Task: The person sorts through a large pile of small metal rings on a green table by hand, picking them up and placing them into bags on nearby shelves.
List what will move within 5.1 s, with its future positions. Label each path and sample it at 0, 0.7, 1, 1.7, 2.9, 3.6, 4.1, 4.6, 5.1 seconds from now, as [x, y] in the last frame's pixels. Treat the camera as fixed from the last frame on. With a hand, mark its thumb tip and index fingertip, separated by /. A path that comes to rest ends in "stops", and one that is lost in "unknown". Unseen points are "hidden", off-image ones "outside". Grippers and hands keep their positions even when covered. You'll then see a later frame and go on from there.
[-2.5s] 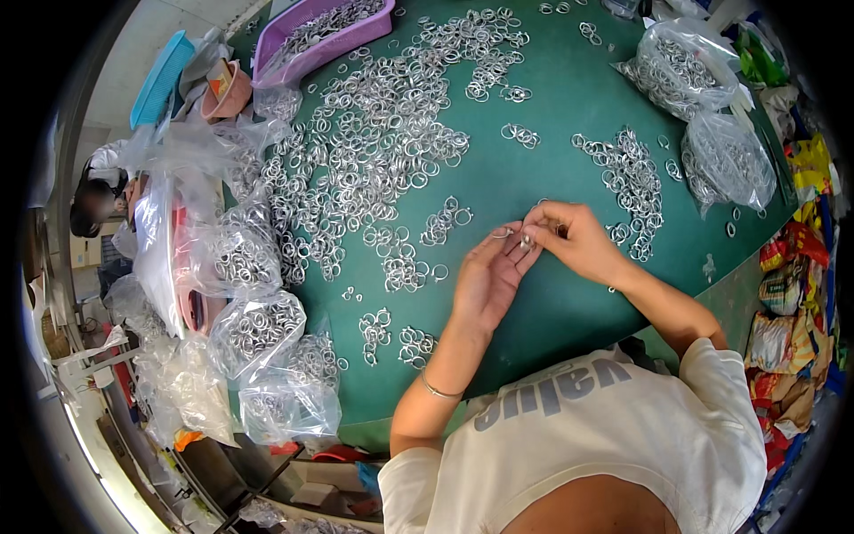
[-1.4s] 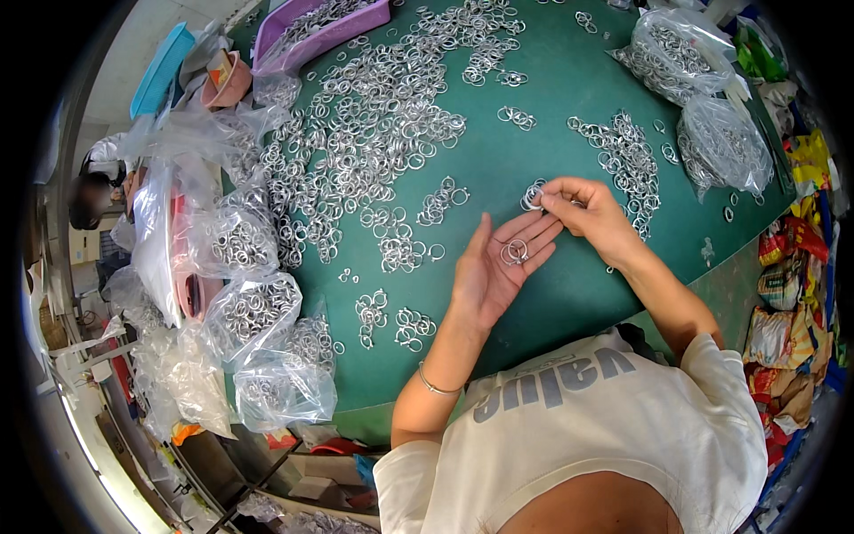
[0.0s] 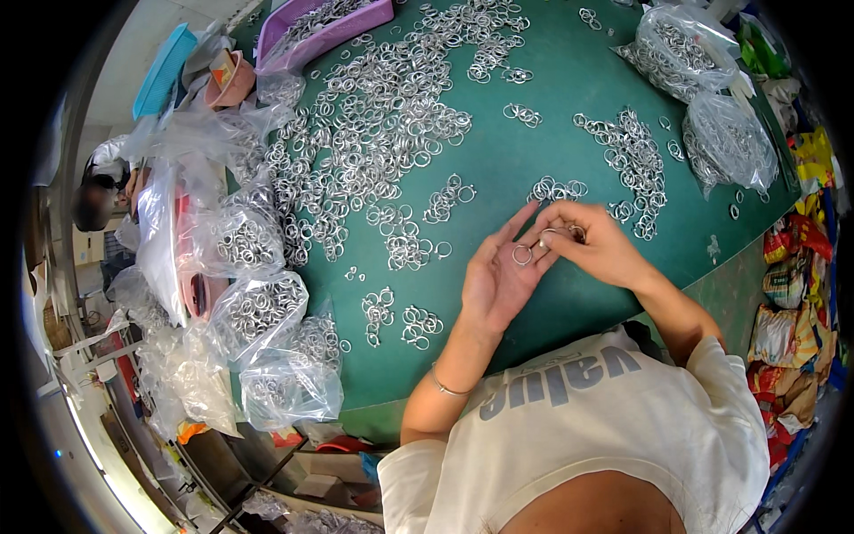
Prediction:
handful of metal rings: hidden hidden hidden hidden hidden hidden hidden [569, 220] [592, 194]
small cluster of metal rings: hidden hidden hidden hidden [497, 182] [489, 209] stops
left hand: [511, 230]/[535, 202] [512, 236]/[544, 230] [520, 225]/[549, 220] [533, 244]/[533, 236] [492, 194]/[490, 194] [511, 228]/[522, 216] [506, 212]/[533, 203] [504, 216]/[539, 206] [515, 227]/[531, 212]
right hand: [543, 245]/[537, 234] [528, 269]/[529, 262] [541, 235]/[541, 234] [545, 238]/[551, 239] [577, 159]/[567, 161] [537, 182]/[539, 175] [534, 182]/[532, 170] [541, 225]/[538, 224] [577, 186]/[576, 180]

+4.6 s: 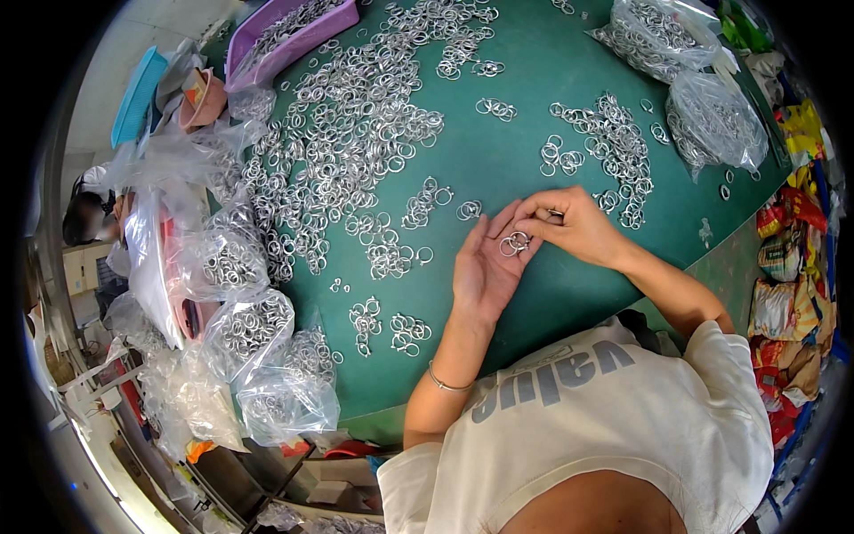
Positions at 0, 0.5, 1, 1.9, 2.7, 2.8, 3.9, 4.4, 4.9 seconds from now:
small bunch of metal rings: [514, 243] [507, 247] [504, 251] [502, 246] [504, 252] [504, 252] [512, 237] [513, 245] [492, 235]
handful of metal rings: [551, 215] [574, 187] [595, 161] [545, 170] hidden hidden [549, 214] [547, 214] [544, 223]
silver ring with clasp: hidden hidden hidden [482, 137] [482, 137] [482, 137] [529, 202] hidden hidden
left hand: [484, 215]/[520, 202] [497, 226]/[512, 209] [496, 230]/[508, 211] [490, 225]/[506, 208] [495, 230]/[509, 210] [495, 230]/[509, 211] [504, 210]/[516, 200] [509, 214]/[522, 212] [519, 217]/[518, 209]
right hand: [522, 223]/[519, 222] [559, 178]/[557, 172] [583, 130]/[580, 147] [520, 151]/[519, 174] [482, 141]/[482, 122] [483, 140]/[482, 122] [537, 201]/[495, 196] [534, 187]/[494, 183] [526, 182]/[495, 192]

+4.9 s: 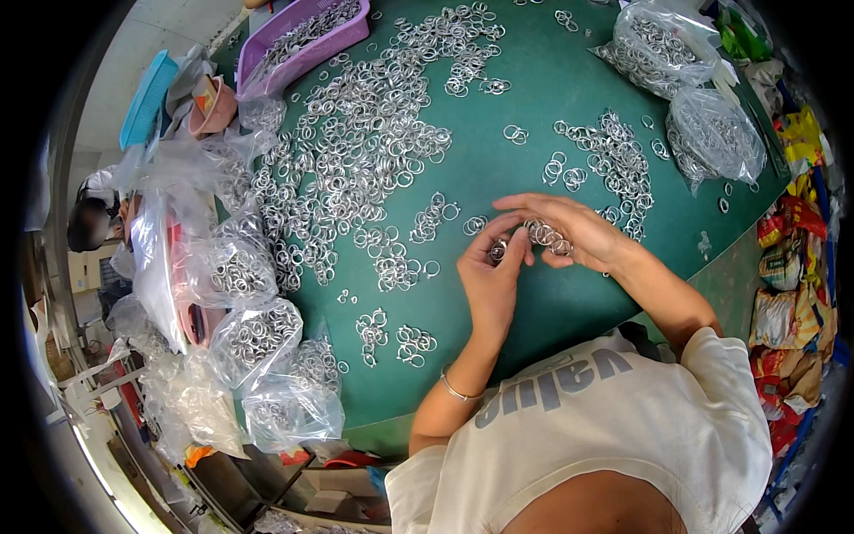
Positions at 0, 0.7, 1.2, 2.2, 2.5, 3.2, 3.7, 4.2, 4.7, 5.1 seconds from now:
small bunch of metal rings: [498, 250] hidden hidden [508, 247] [489, 264] [509, 257] [492, 270] [484, 287] [473, 306] [476, 314]
handful of metal rings: [548, 238] [547, 257] [556, 265] hidden hidden [567, 229] [536, 219] [508, 212] [497, 207] [488, 203]
small cluster of metal rings: [474, 226] [474, 226] [474, 226] [474, 226] [474, 226] [474, 226] [474, 226] [474, 226] [502, 255] [496, 256]
left hand: [524, 232]/[523, 224] [536, 257]/[542, 240] [539, 266]/[548, 252] [506, 243]/[509, 223] [490, 244]/[504, 229] [494, 231]/[518, 219] [491, 240]/[502, 230] [482, 257]/[495, 247] [470, 277]/[483, 267] [471, 287]/[486, 275]
right hand: [532, 198]/[501, 208] [528, 201]/[500, 234] [532, 204]/[510, 246] [528, 153]/[536, 143] [526, 143]/[526, 145] [537, 202]/[535, 219] [530, 182]/[540, 179] [491, 219]/[484, 201] [481, 234]/[474, 206] [464, 212]/[466, 213]

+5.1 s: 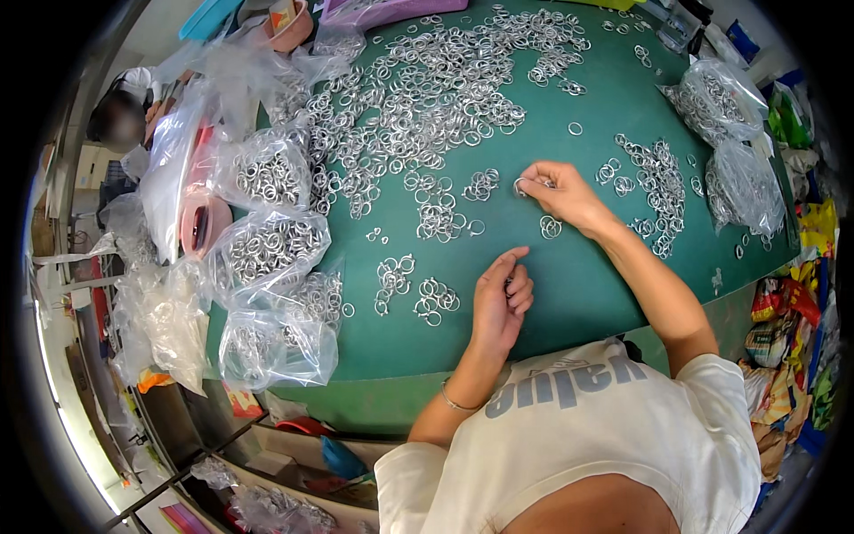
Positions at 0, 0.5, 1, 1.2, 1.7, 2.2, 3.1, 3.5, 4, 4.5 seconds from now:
handful of metal rings: [546, 182] [551, 207] [557, 237] [556, 243] hidden hidden hidden hidden [565, 251] hidden
silver ring with clasp: [522, 187] [523, 238] [525, 237] [526, 249] [525, 252] [523, 248] [528, 257] [531, 241] [528, 242] [524, 242]
left hand: [511, 255]/[527, 248] [520, 259]/[508, 239] [523, 253]/[518, 247] [517, 255]/[515, 247] [515, 256]/[514, 241] [523, 253]/[519, 234] [522, 251]/[522, 253] [516, 245]/[508, 236] [535, 252]/[533, 240] [521, 243]/[523, 236]
right hand: [522, 183]/[522, 186] [528, 229]/[528, 244] [531, 232]/[535, 231] [532, 250]/[529, 239] [527, 239]/[543, 252] [526, 233]/[539, 248] [541, 257]/[556, 258] [544, 245]/[557, 247] [535, 243]/[543, 243] [534, 247]/[540, 268]

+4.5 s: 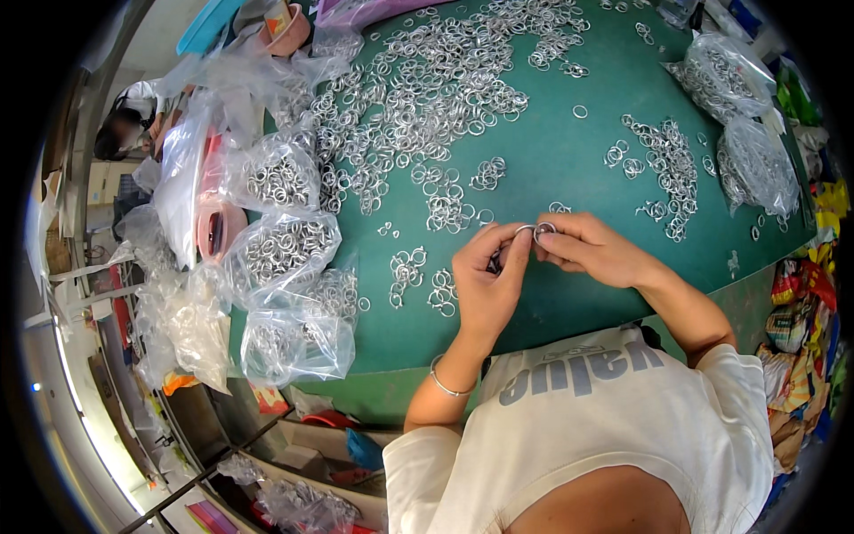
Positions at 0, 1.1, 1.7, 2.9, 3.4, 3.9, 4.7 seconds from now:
silver ring with clasp: [528, 232] [528, 255] [531, 260] [490, 261] [303, 339] hidden hidden
bunch of silver rings: [450, 214] [450, 214] [450, 214] [450, 214] [450, 214] [454, 214] [403, 252]
left hand: [526, 233]/[528, 226] [517, 226]/[523, 260] [528, 255]/[525, 265] [475, 269]/[488, 265] [321, 337]/[318, 331] [465, 221]/[438, 204] [414, 239]/[410, 227]
right hand: [538, 237]/[547, 258] [535, 259]/[548, 267] [538, 256]/[549, 259] [539, 225]/[532, 230] [540, 201]/[542, 216] [492, 234]/[481, 208] [512, 230]/[519, 215]

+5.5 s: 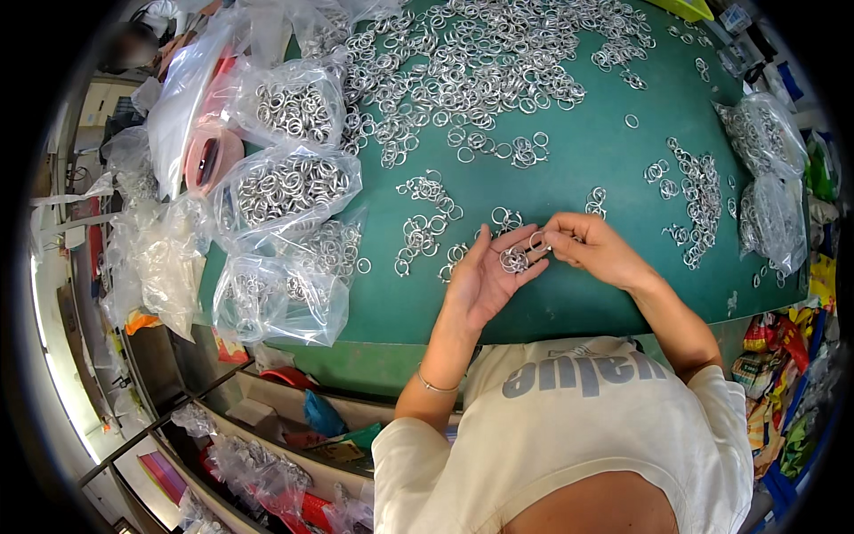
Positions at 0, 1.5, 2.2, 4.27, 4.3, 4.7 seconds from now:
handful of metal rings: hidden hidden [534, 220] [520, 238] [519, 238] hidden
bunch of silver rings: [514, 259] hidden [487, 235] hidden hidden hidden
left hand: [485, 224]/[534, 228] [469, 160]/[452, 155] [481, 203]/[501, 196] [468, 291]/[482, 291] [461, 290]/[472, 288] [414, 276]/[396, 268]
right hand: [547, 236]/[547, 251] [518, 155]/[526, 152] [507, 218]/[516, 216] [501, 215]/[489, 235] [498, 218]/[487, 236] [451, 249]/[446, 231]

